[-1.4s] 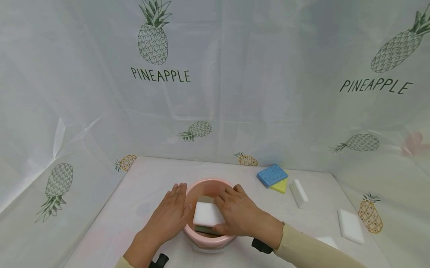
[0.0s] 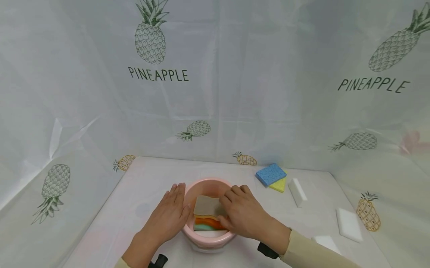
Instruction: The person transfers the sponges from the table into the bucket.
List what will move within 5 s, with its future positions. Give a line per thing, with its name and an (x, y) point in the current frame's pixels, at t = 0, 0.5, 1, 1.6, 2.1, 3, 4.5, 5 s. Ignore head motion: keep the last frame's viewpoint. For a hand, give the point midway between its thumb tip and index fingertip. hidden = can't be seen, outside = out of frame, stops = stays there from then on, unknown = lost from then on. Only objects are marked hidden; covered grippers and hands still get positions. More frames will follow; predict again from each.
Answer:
white rectangular sponge: (349, 224) (349, 224) (349, 224) (349, 224) (350, 223) (346, 219) (301, 184) (265, 177)
right hand: (222, 214) (242, 191) (272, 187) (333, 208) (354, 232) (356, 235) (312, 193) (275, 183)

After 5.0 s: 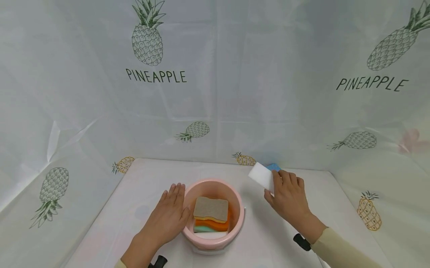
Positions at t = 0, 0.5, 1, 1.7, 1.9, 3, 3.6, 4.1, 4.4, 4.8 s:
white rectangular sponge: (264, 178) (223, 186) (211, 197) (212, 202) stops
white rectangular sponge: (327, 246) (327, 246) (327, 246) (327, 246) (327, 246) (327, 246) (329, 248) (330, 249) (340, 243) (341, 242)
right hand: (274, 184) (232, 189) (218, 199) (217, 202) (216, 203) (266, 205) (313, 245) (334, 258) (350, 260) (348, 258)

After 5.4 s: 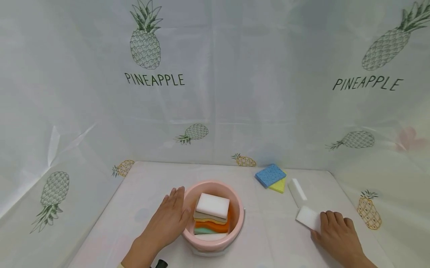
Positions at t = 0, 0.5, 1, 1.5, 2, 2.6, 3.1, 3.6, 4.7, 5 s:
white rectangular sponge: (312, 220) (286, 207) (267, 197) (259, 189) (257, 185) (230, 189) (212, 216) (207, 222) (207, 227) (207, 227)
right hand: (325, 230) (298, 212) (278, 201) (267, 194) (265, 189) (237, 196) (218, 221) (213, 226) (240, 196) (261, 184)

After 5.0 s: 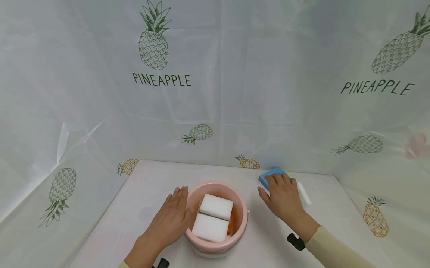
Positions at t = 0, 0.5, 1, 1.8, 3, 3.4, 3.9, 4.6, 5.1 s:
white rectangular sponge: (304, 194) (302, 193) (300, 192) (293, 199) (295, 195) (294, 191) (260, 181) (212, 213) (215, 204)
right hand: (266, 186) (296, 191) (308, 202) (303, 207) (307, 207) (304, 202) (270, 188) (222, 217) (224, 209)

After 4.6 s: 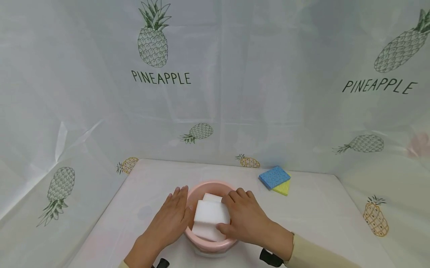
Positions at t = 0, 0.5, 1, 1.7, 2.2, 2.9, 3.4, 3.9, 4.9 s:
white rectangular sponge: (212, 213) (215, 203) (216, 204) (208, 225) stops
right hand: (222, 216) (224, 209) (225, 210) (218, 228) (219, 225) (226, 208) (254, 183) (282, 168) (281, 175)

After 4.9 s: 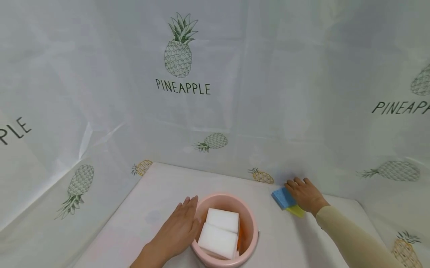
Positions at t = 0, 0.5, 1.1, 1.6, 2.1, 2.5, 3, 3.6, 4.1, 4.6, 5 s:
blue sponge: (286, 197) (285, 197) (286, 193) (282, 186) (274, 181) (251, 184) (228, 203) (223, 216) stops
right hand: (295, 193) (295, 195) (297, 193) (295, 190) (286, 185) (262, 187) (236, 205) (229, 218) (230, 221) stops

